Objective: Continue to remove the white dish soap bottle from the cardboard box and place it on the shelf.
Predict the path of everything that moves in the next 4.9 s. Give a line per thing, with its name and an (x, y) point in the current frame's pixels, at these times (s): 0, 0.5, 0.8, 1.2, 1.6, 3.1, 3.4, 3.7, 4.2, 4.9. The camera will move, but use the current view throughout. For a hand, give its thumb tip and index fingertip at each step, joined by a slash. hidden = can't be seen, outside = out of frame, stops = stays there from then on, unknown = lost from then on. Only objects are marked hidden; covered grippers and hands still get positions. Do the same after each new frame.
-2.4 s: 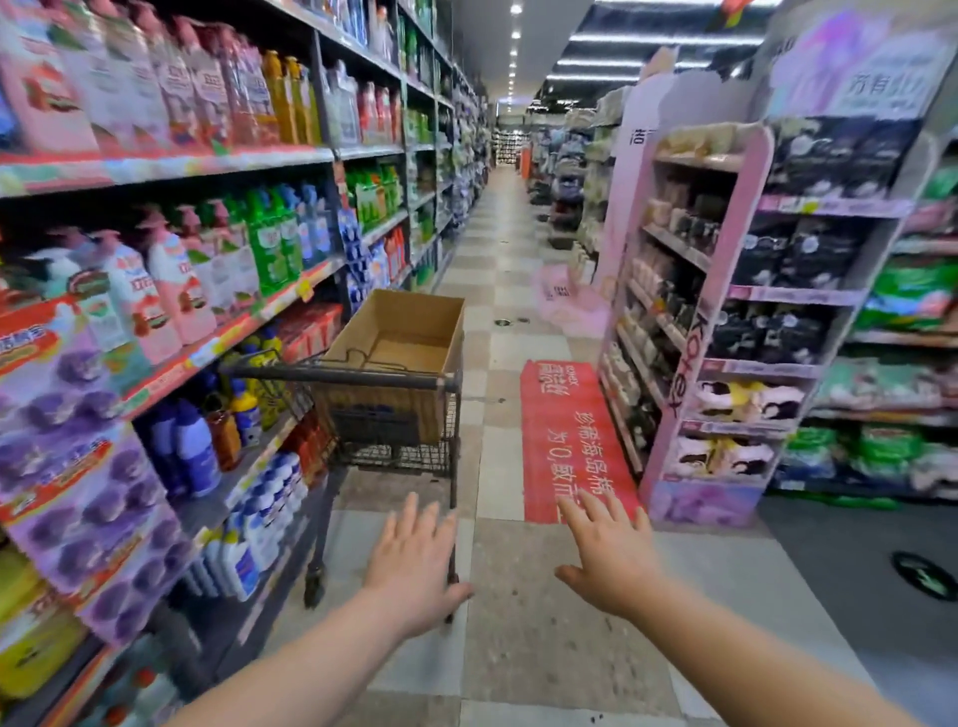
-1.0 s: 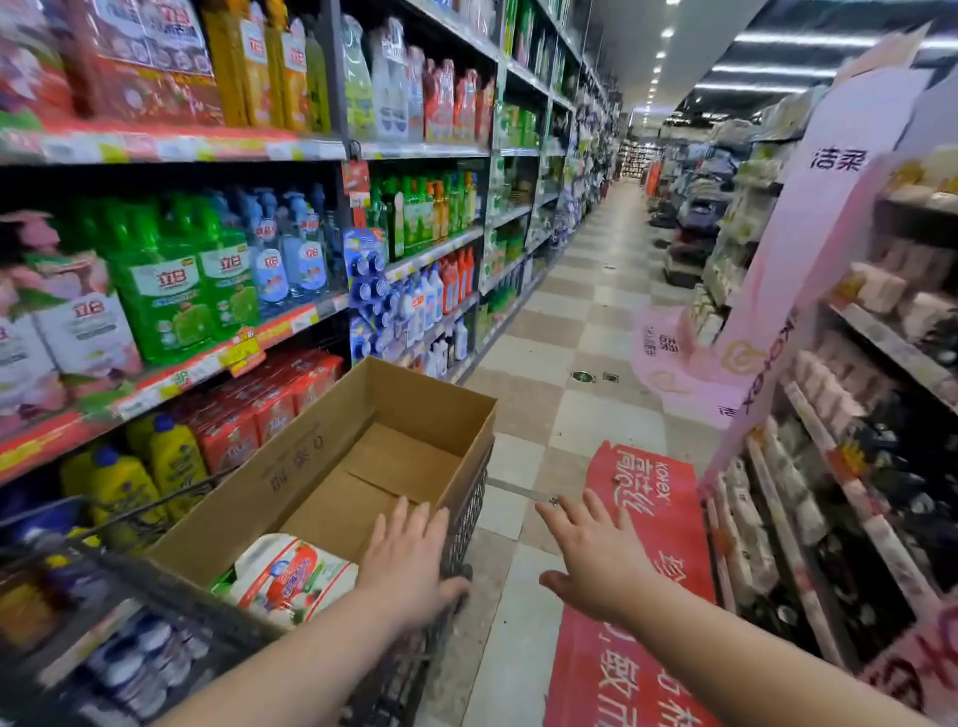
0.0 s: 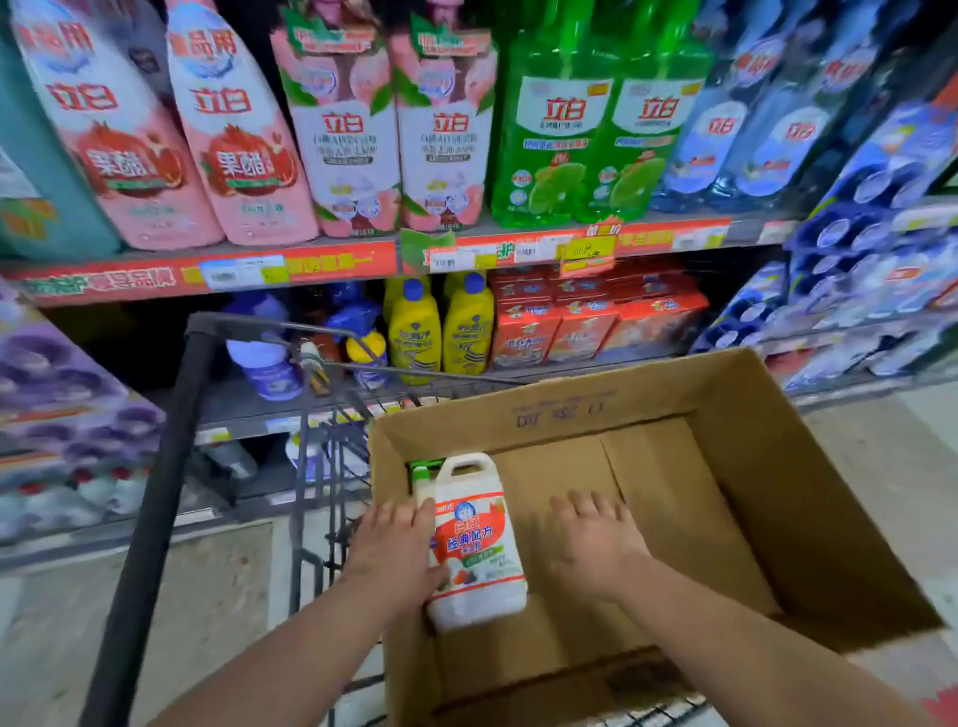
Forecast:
white dish soap bottle with green pump and red label: (472, 543) (472, 543) (471, 541) (487, 550) (488, 551) (128, 526) hidden hidden hidden hidden
left hand: (452, 557)/(430, 488) (479, 554)/(435, 501) (475, 538)/(426, 504) (485, 545)/(439, 521) (490, 545)/(474, 542) (51, 549)/(48, 554) unknown
right hand: (547, 554)/(551, 490) (509, 549)/(516, 505) (477, 539)/(487, 529) (495, 538)/(498, 533) (495, 539)/(498, 541) (101, 501)/(155, 449) unknown

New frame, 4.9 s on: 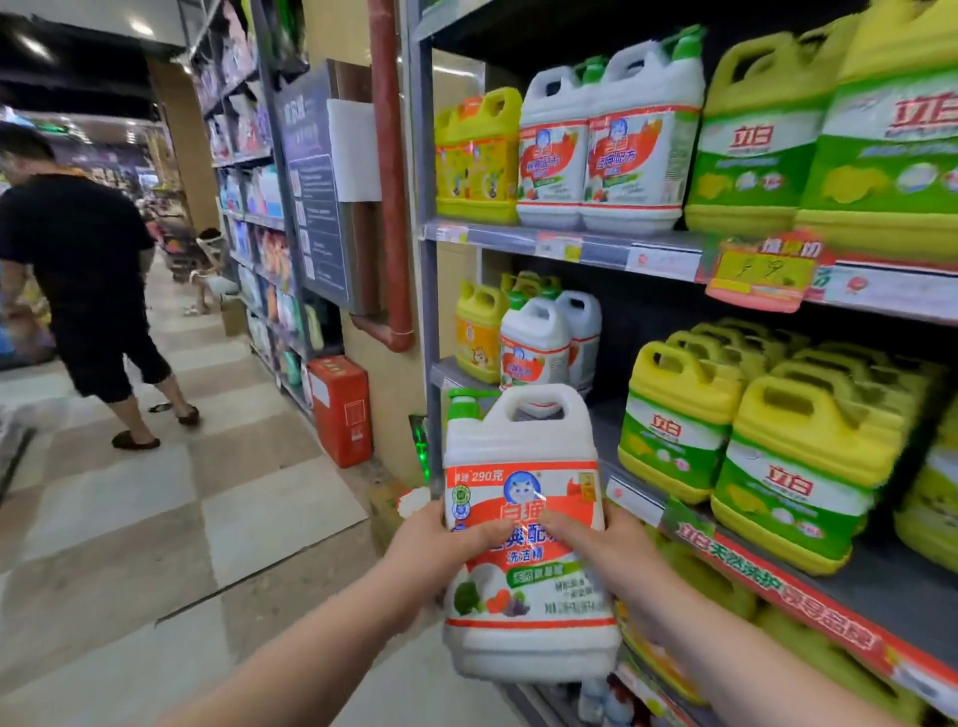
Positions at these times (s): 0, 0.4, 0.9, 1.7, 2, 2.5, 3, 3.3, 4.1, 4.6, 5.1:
white dish soap bottle with green pump and red label: (525, 534) (507, 447) (558, 396) (584, 366) (590, 374) (597, 375) (595, 375) (591, 376) (598, 379) (600, 381) (590, 371)
left hand: (516, 526)/(501, 514) (484, 435)/(484, 425) (538, 383)/(541, 372) (589, 304)/(598, 270) (599, 311)/(607, 305) (611, 321)/(614, 316) (609, 321)/(607, 320) (599, 325)/(613, 309) (553, 328)/(559, 304) (552, 329)/(562, 299) (533, 337)/(555, 289)
right hand: (532, 517)/(548, 503) (501, 436)/(528, 424) (541, 385)/(579, 378) (555, 360)/(619, 350) (562, 373)/(618, 356) (585, 365)/(625, 345) (617, 332)/(620, 327) (608, 330)/(615, 320) (608, 329)/(611, 312) (610, 330)/(612, 317) (584, 329)/(595, 300)

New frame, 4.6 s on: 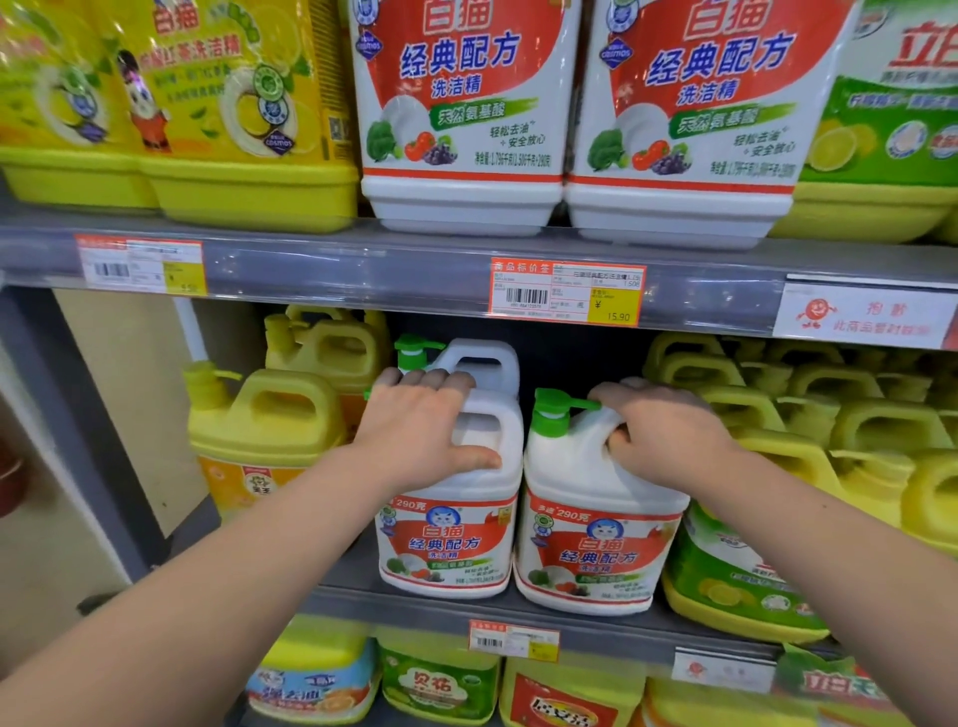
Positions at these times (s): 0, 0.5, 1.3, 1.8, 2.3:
left hand: (499, 452)/(468, 375) (467, 482)/(458, 362) (710, 491)/(690, 398) (772, 506)/(744, 412) (780, 531)/(765, 413)
right hand: (614, 424)/(583, 391) (580, 440)/(555, 370) (738, 456)/(711, 411) (803, 447)/(788, 393) (875, 436)/(864, 442)

